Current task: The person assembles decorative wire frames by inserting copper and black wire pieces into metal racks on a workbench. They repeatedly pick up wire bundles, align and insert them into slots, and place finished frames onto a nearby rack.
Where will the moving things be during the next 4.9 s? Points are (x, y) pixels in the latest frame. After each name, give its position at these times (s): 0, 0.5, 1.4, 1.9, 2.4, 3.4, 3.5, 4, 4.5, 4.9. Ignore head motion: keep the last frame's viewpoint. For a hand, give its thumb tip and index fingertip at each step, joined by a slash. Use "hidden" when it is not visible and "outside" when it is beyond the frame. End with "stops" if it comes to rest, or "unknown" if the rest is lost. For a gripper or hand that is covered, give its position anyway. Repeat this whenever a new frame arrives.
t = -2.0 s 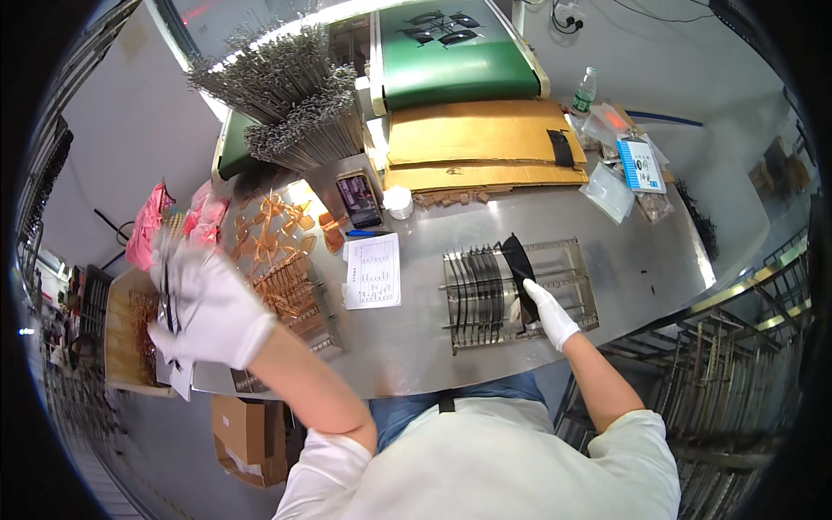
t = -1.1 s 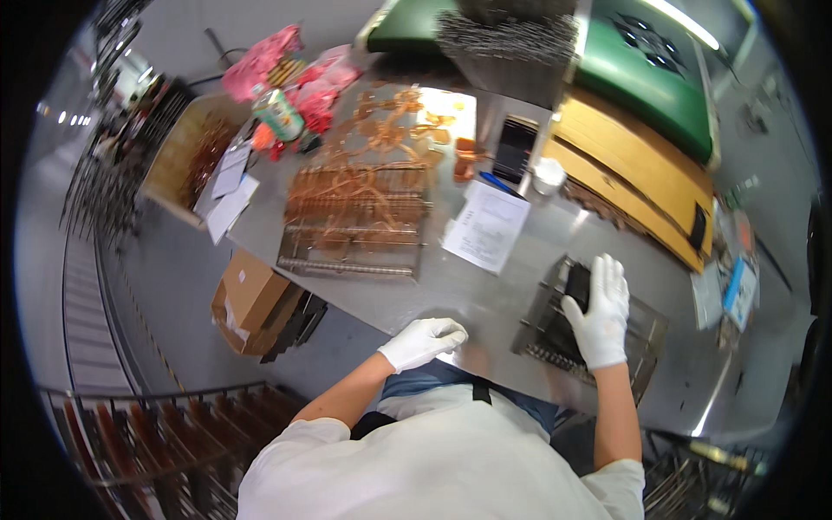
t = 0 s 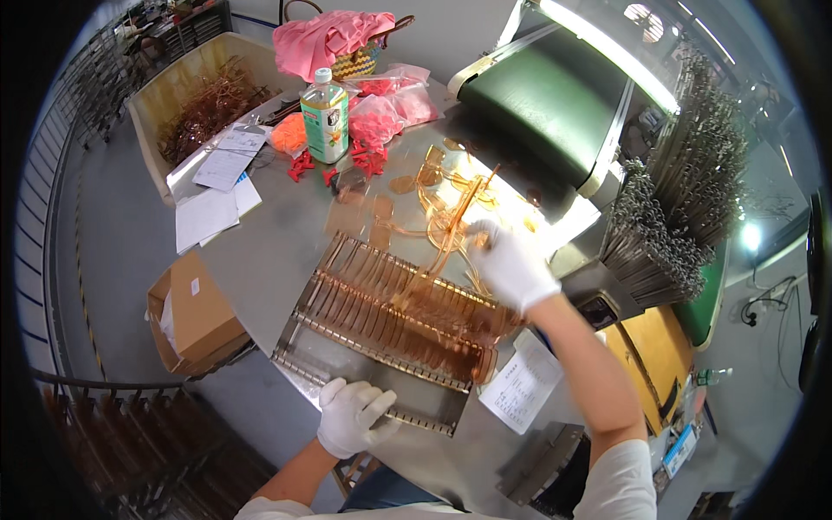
amber lens sprue bundle: (449, 231) (473, 190) (481, 218) (521, 471) (534, 508) (491, 496) (493, 483) (445, 496) outside (375, 441)
stack of amber lenses: hidden hidden hidden hidden hidden (577, 518) outside outside outside (431, 516)
left hand: (394, 420)/(393, 396) (401, 448)/(397, 437) (410, 454)/(409, 436) (544, 458)/(546, 380) outside/(577, 438) outside/(528, 519) (445, 519)/(508, 513) outside outside (350, 449)/(420, 430)
right hand: (477, 242)/(476, 231) (498, 196)/(509, 187) (499, 272)/(509, 252) (522, 516)/(539, 515) outside (641, 488)/(580, 477) outside/(549, 513) outside outside (457, 497)/(457, 490)

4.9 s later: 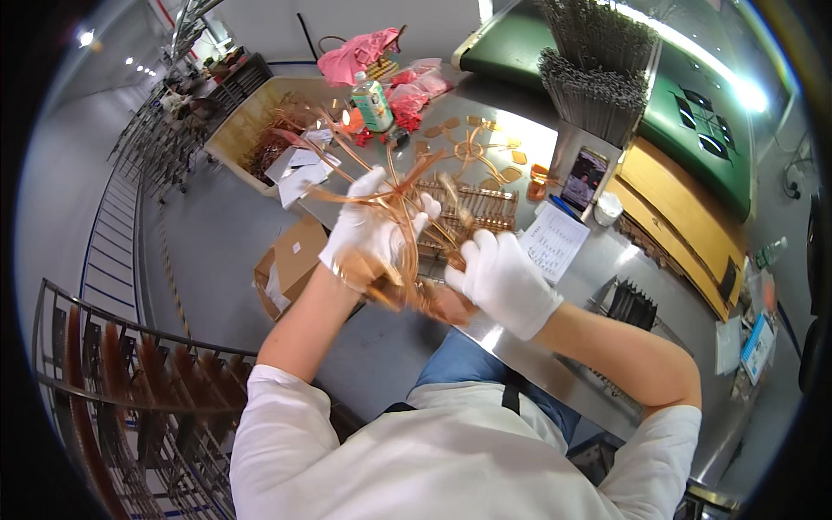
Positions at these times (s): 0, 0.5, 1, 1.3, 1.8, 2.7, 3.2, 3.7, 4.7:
amber lens sprue bundle: (394, 201) (174, 274) hidden hidden hidden hidden hidden hidden hidden
stack of amber lenses: (451, 302) (539, 332) (537, 323) (481, 322) (408, 323) (368, 263) (373, 265) stops
left hand: (370, 173)/(410, 177) (150, 283)/(153, 223) (329, 171)/(335, 155) (479, 344)/(491, 317) (416, 348)/(431, 329) (360, 326)/(368, 312) stops
right hand: (468, 276)/(466, 268) (515, 341)/(515, 328) (502, 322)/(505, 292) (451, 340)/(475, 284) (419, 369)/(390, 325) (353, 293)/(352, 261) (360, 292)/(359, 262) stops

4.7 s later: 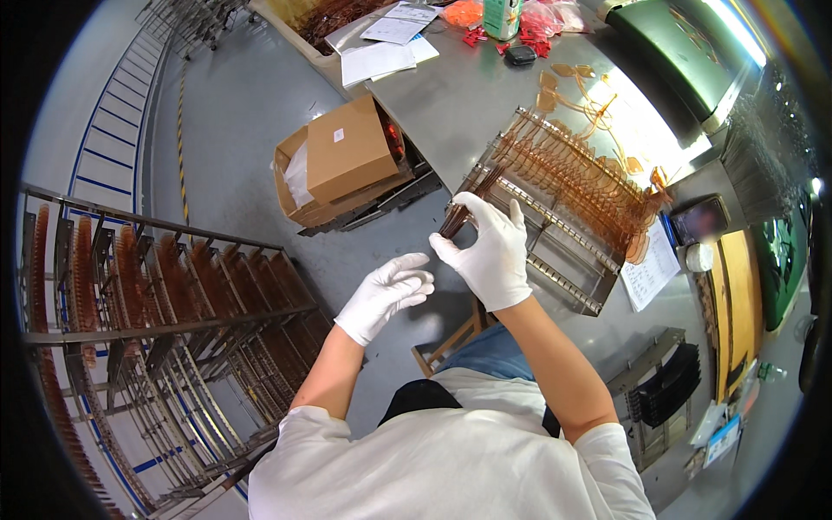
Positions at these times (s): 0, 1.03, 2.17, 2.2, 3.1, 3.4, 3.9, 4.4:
left hand: (416, 282)/(424, 260) (418, 281)/(426, 260) (421, 279)/(428, 257) (420, 279)/(428, 256) (415, 281)/(422, 259) (414, 276)/(421, 255) (470, 204)/(485, 179) (489, 196)/(495, 156)
right hand: (441, 235)/(462, 204) (439, 231)/(466, 198) (445, 238)/(467, 202) (446, 238)/(467, 202) (456, 252)/(476, 205) (462, 254)/(485, 204) (482, 271)/(514, 201) (615, 140)/(610, 134)

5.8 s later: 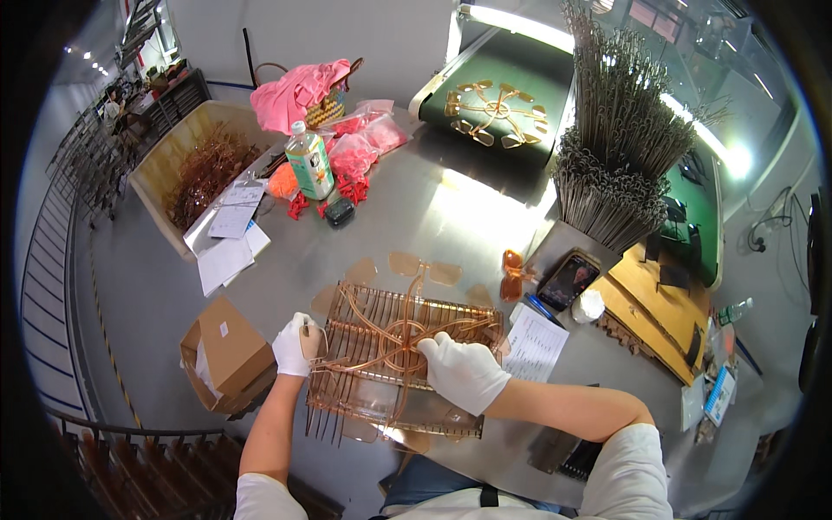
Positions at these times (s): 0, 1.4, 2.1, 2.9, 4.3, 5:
amber lens sprue wheel: (403, 346) (411, 354) (411, 354) hidden (391, 338) (524, 491)
amber lens sprue wheel: (497, 112) (483, 123) (443, 124) hidden outside hidden
left hand: (310, 323)/(307, 325) (310, 333)/(307, 334) (312, 331)/(310, 333) (492, 492)/(483, 381) (158, 482)/(110, 415) outside/(520, 401)
right hand: (434, 362)/(431, 351) (488, 120)/(483, 123) (437, 155)/(434, 143) outside/(547, 490) (406, 325)/(405, 327) outside

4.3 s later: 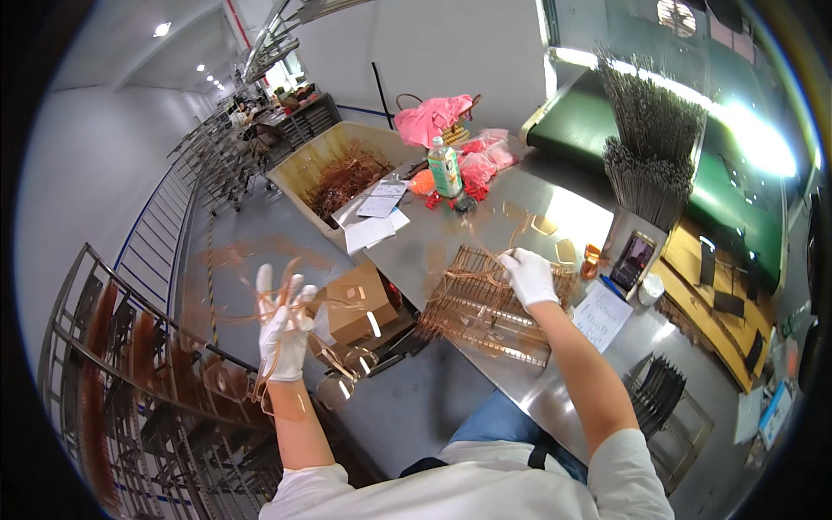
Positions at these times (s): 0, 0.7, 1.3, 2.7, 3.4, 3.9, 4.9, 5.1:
amber lens sprue wheel: (491, 270) (555, 320) (546, 316) (527, 274) (466, 323) (459, 278) hidden hidden
amber lens sprue wheel: (283, 309) (547, 315) (538, 311) (522, 266) (468, 324) (459, 278) hidden hidden
stack of amber lenses: hidden hidden hidden (654, 345) (648, 380) (518, 376) (594, 381) (579, 375)
left hand: (292, 307)/(272, 265) (533, 358)/(557, 264) (508, 359)/(553, 264) (501, 271)/(528, 248) (457, 349)/(492, 320) (453, 272)/(483, 237) (387, 206)/(394, 191) (535, 391)/(560, 347)
right hand: (502, 259)/(502, 266) (562, 351)/(566, 339) (562, 346)/(565, 335) (672, 305)/(630, 312) (616, 381)/(605, 370) (532, 351)/(521, 340) (568, 387)/(568, 369) (555, 380)/(573, 342)

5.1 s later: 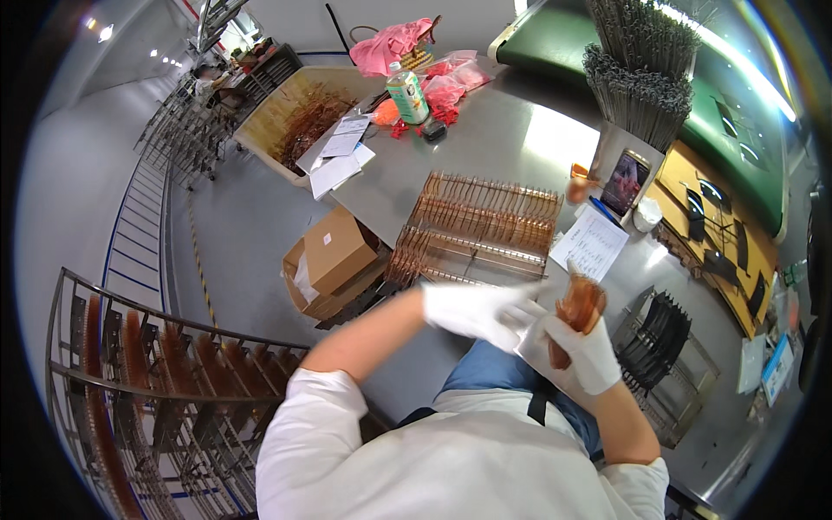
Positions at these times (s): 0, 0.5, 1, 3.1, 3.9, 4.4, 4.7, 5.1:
stack of amber lenses: (575, 316) (504, 322) (465, 273) hidden hidden hidden hidden hidden
black visor lens sprue: (716, 229) (716, 229) (716, 229) (716, 229) (716, 247) (747, 351) (671, 285) (723, 302)
left hand: (524, 340)/(552, 284) (508, 349)/(526, 333) (439, 316)/(455, 296) (461, 296)/(476, 244) (610, 343)/(618, 312) (626, 316)/(627, 261) (694, 313)/(715, 259) (701, 365)/(746, 320)
right hand: (548, 323)/(566, 277) (512, 376)/(509, 312) (461, 310)/(457, 270) (681, 282)/(688, 264) (702, 298)/(713, 273) (702, 428)/(726, 412) (696, 393)/(708, 363) (665, 362)/(689, 321)

